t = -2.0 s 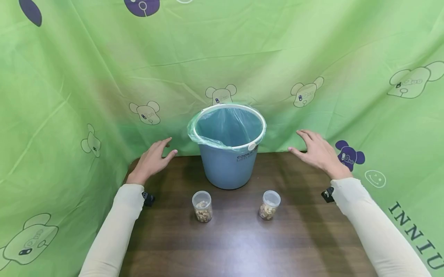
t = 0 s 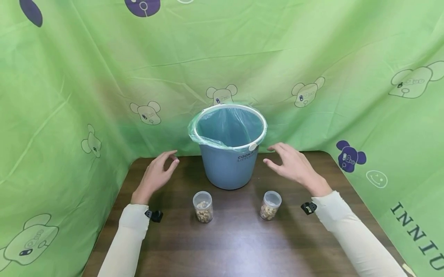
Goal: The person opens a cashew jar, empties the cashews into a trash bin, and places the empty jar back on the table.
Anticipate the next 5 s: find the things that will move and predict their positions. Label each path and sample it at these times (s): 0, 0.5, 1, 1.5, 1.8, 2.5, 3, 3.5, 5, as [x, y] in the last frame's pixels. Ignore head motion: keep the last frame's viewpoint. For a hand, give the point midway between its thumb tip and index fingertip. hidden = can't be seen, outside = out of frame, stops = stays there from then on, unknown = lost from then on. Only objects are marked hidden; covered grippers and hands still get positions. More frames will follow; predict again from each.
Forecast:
left hand: [190, 156] [192, 160] [195, 165] [198, 168] [198, 171] [203, 177] [205, 182] [209, 189] [219, 203]
right hand: [277, 154] [268, 158] [261, 163] [254, 166] [249, 168] [240, 172] [235, 176] [228, 181] [212, 200]

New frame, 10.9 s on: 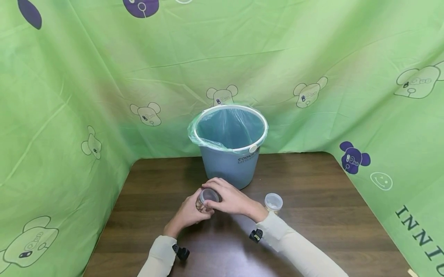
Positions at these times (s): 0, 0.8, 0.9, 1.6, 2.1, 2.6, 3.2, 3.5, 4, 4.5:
right hand: [215, 194] [221, 187] [221, 188] [221, 193] [221, 195] [221, 196] [219, 189] [219, 187] [220, 191] [220, 193]

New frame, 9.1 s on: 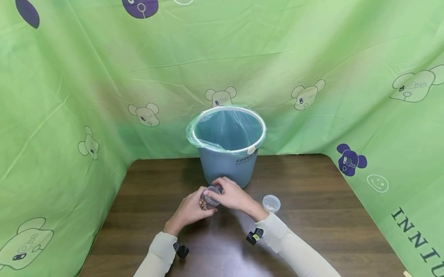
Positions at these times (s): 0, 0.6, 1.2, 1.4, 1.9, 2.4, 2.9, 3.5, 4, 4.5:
translucent round jar lid: [212, 195] [213, 194] [213, 193] [213, 193] [214, 194] [214, 193] [215, 192] [215, 191] [216, 189] [219, 188]

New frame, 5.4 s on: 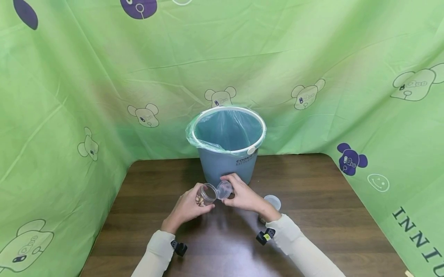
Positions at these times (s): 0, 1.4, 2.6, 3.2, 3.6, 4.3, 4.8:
clear plastic cashew jar: [206, 195] [205, 191] [201, 183] [200, 181] [198, 179] [195, 175] [195, 173]
translucent round jar lid: [224, 190] [227, 199] [228, 202] [229, 204] [229, 208] stops
left hand: [222, 197] [221, 193] [217, 185] [216, 183] [214, 181] [212, 176] [211, 174]
right hand: [234, 190] [237, 200] [238, 203] [240, 205] [240, 210] stops

